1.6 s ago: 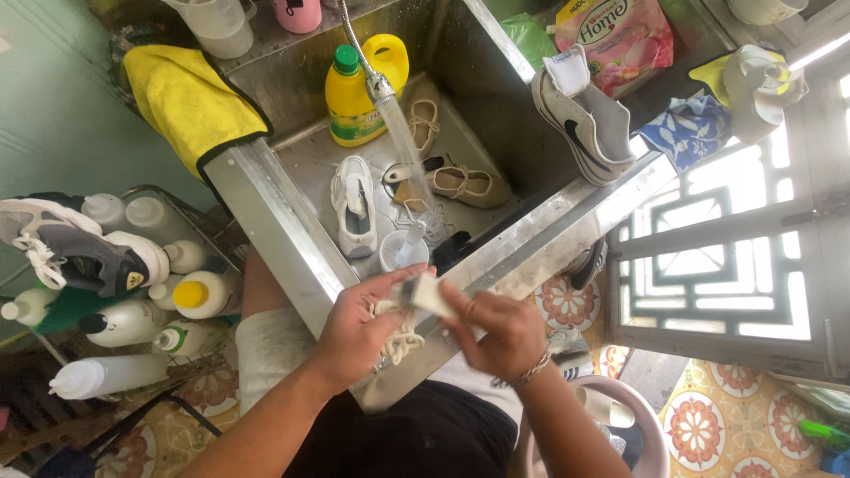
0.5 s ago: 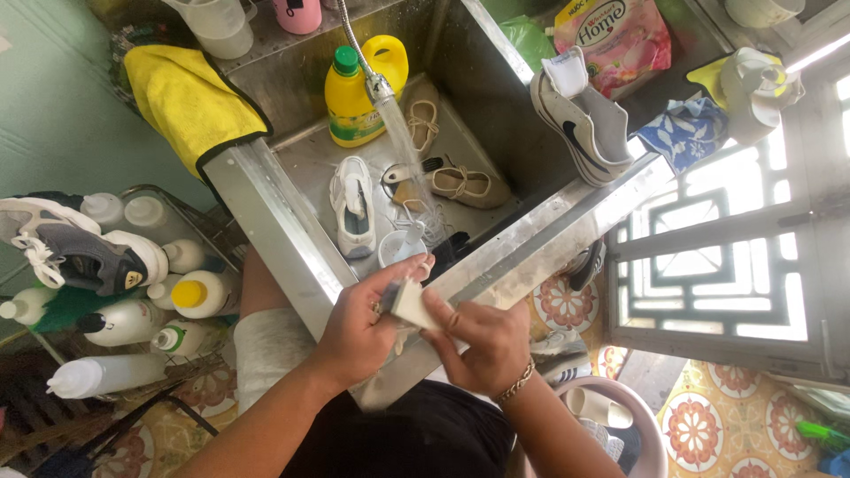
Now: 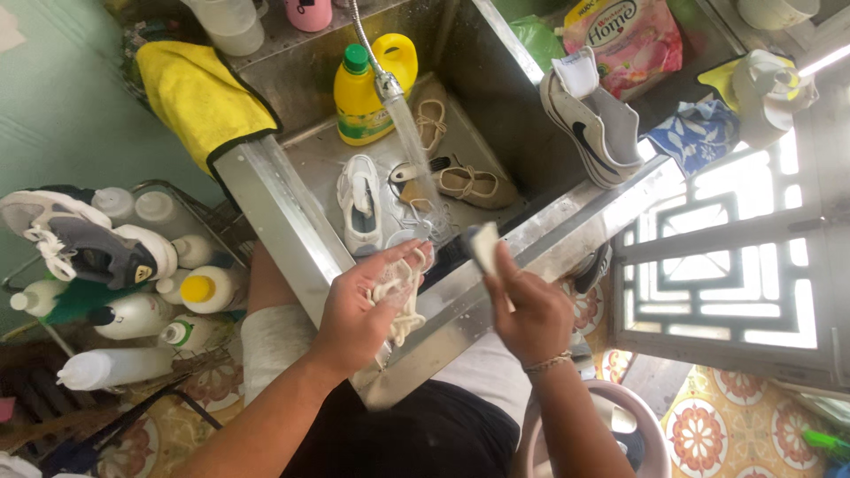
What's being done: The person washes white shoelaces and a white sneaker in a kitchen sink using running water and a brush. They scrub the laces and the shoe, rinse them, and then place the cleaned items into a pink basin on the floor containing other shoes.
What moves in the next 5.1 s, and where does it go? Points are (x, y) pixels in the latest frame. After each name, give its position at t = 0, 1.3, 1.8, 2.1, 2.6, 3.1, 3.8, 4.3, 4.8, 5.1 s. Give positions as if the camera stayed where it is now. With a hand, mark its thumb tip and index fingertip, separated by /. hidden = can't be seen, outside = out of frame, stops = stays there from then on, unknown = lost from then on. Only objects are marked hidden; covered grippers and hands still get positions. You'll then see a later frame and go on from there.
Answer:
off-white shoelaces: (398, 299) (399, 319) (401, 343) (400, 342) (401, 343) (402, 346) (398, 350) stops
white scrub brush: (487, 252) (432, 277) (428, 304) (436, 301) (426, 311) (430, 315) (445, 301) (429, 318) (438, 309) (434, 309)
left hand: (403, 290)/(419, 242) (404, 241)/(401, 235) (417, 268)/(408, 263) (416, 268)/(407, 263) (417, 275)/(405, 269) (417, 273)/(404, 270) (414, 277)/(401, 275) (417, 276)/(405, 275) stops
right hand: (486, 277)/(494, 245) (447, 308)/(446, 276) (451, 318)/(441, 285) (451, 322)/(441, 286) (449, 327)/(438, 290) (451, 327)/(442, 293) (455, 323)/(447, 282) (450, 331)/(441, 297) stops

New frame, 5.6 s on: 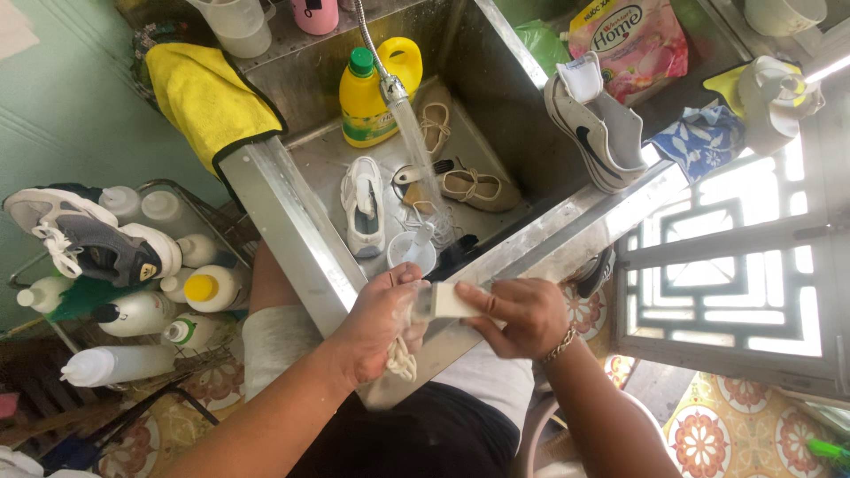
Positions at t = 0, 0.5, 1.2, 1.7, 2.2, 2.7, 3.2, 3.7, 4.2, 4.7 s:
off-white shoelaces: (401, 356) (401, 352) (393, 221) (415, 177) (425, 168) hidden hidden hidden (425, 142) (435, 142)
white scrub brush: (452, 300) (422, 314) (459, 186) (486, 161) stops
left hand: (426, 285)/(415, 281) (422, 275)/(410, 272) (389, 176)/(388, 182) (404, 145)/(399, 150) (416, 151)/(417, 147) (421, 134)/(432, 153) (408, 134)/(424, 138) (409, 145)/(427, 145) (401, 134)/(423, 137) (410, 139)/(436, 143)
right hand: (452, 324)/(445, 284) (447, 329)/(438, 291) (474, 211)/(471, 189) (444, 188)/(442, 178) (425, 165)/(425, 153) (422, 162)/(430, 150) (421, 145)/(416, 134) (422, 139)/(414, 146) (424, 136)/(420, 133) (436, 110)/(435, 133)

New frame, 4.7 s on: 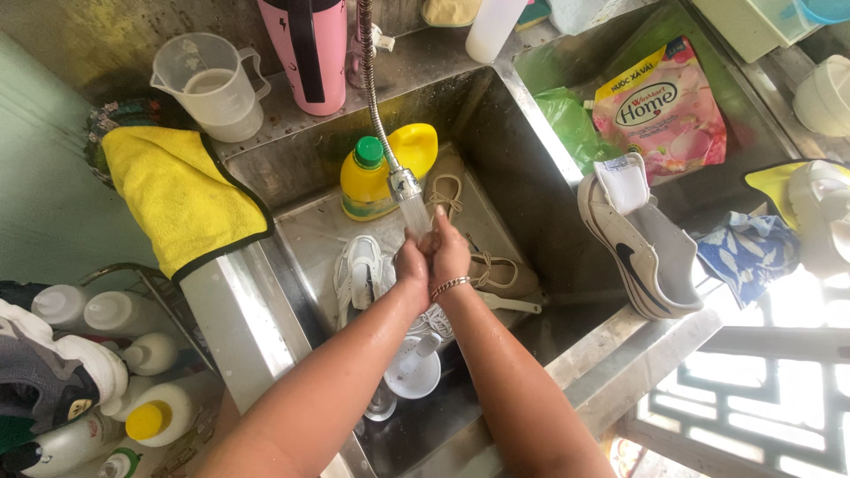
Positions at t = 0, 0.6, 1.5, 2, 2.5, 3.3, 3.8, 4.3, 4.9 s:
left hand: (406, 229)/(437, 234) (417, 215)/(434, 235) (433, 234)/(442, 237) (423, 228)/(417, 229) (397, 216)/(431, 221) (429, 223)/(436, 228) (419, 221)/(403, 222) (416, 225)/(435, 230) (417, 212)/(428, 229)
right hand: (440, 208)/(437, 234) (469, 205)/(458, 226) (432, 229)/(434, 216) (418, 235)/(405, 238) (428, 227)/(421, 217) (448, 212)/(440, 219) (436, 230)/(422, 216) (447, 219)/(430, 222) (473, 218)/(450, 229)

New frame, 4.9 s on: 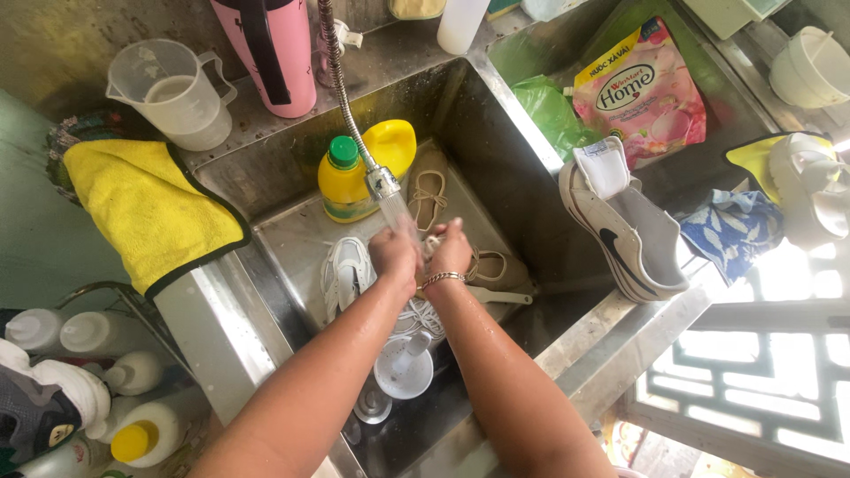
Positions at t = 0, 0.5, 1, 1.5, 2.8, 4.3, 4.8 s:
off-white shoelaces: (432, 244) (426, 239) (420, 235) (432, 241) (406, 262) hidden hidden
white sneaker: (348, 276) (348, 276) (348, 276) (348, 276) (353, 296) (420, 284) (417, 290)
left hand: (403, 213)/(416, 229) (407, 220)/(404, 229) (412, 219)/(415, 226) (423, 223)/(423, 230) (346, 266)/(326, 280) (401, 244)/(386, 253) (402, 249)/(390, 231)
right hand: (461, 215)/(439, 228) (414, 229)/(411, 223) (432, 209)/(414, 218) (449, 205)/(430, 225) (424, 240)/(412, 242) (415, 275)/(431, 278) (421, 267)/(416, 281)

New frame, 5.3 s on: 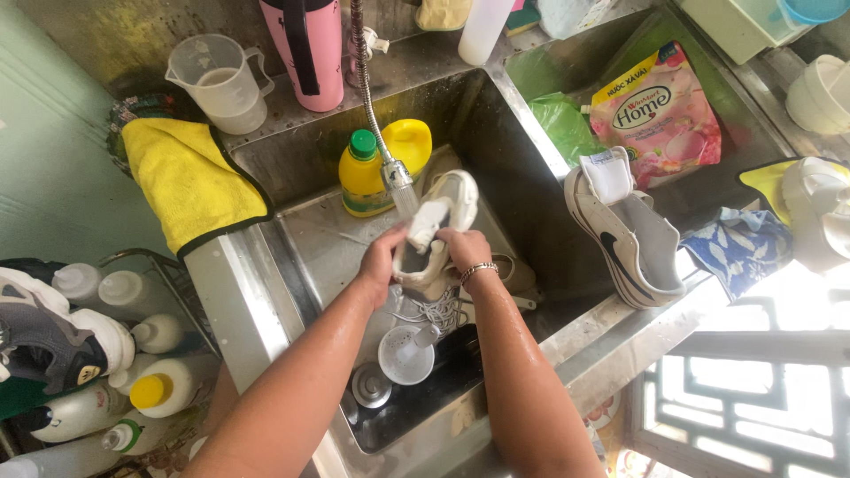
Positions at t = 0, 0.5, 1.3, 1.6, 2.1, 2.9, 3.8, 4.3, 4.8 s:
white sneaker: (434, 235) (444, 222) (444, 207) (429, 215) (443, 340) outside outside outside outside
left hand: (403, 227)/(418, 222) (417, 241)/(412, 219) (408, 240)/(419, 213) (412, 233)/(416, 210) (420, 352)/(376, 282) outside outside outside outside
right hand: (441, 232)/(441, 245) (451, 225)/(444, 230) (453, 214)/(455, 200) (436, 218)/(456, 190) (443, 339)/(454, 297) outside outside outside outside

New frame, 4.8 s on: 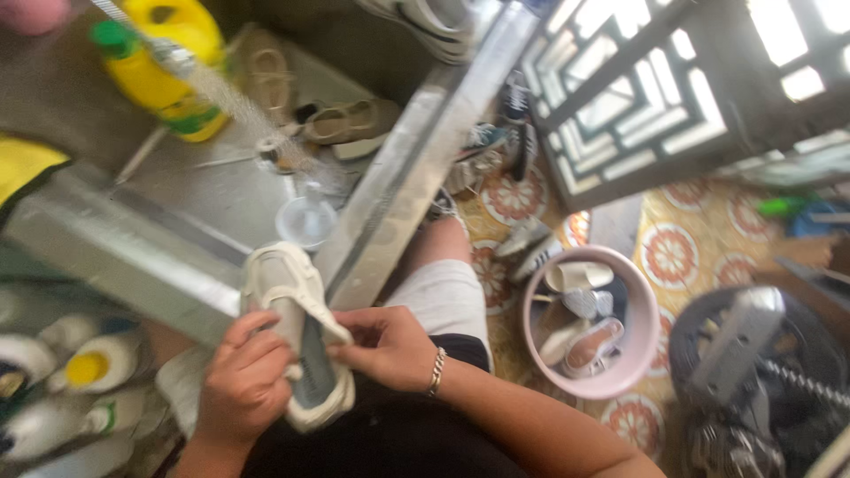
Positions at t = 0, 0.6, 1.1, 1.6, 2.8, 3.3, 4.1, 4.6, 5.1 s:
white sneaker: (297, 332) (478, 309) (613, 361) (583, 352) hidden (565, 278) stops
left hand: (275, 372)/(291, 355) (427, 363)/(447, 357) (436, 252)/(444, 191) (398, 235)/(383, 184) outside outside (395, 212)/(417, 191) (444, 289)/(457, 274) (476, 343)/(484, 330)
right hand: (332, 349)/(323, 325) (513, 299)/(491, 290) (637, 384)/(626, 380) (588, 353)/(585, 362) unknown

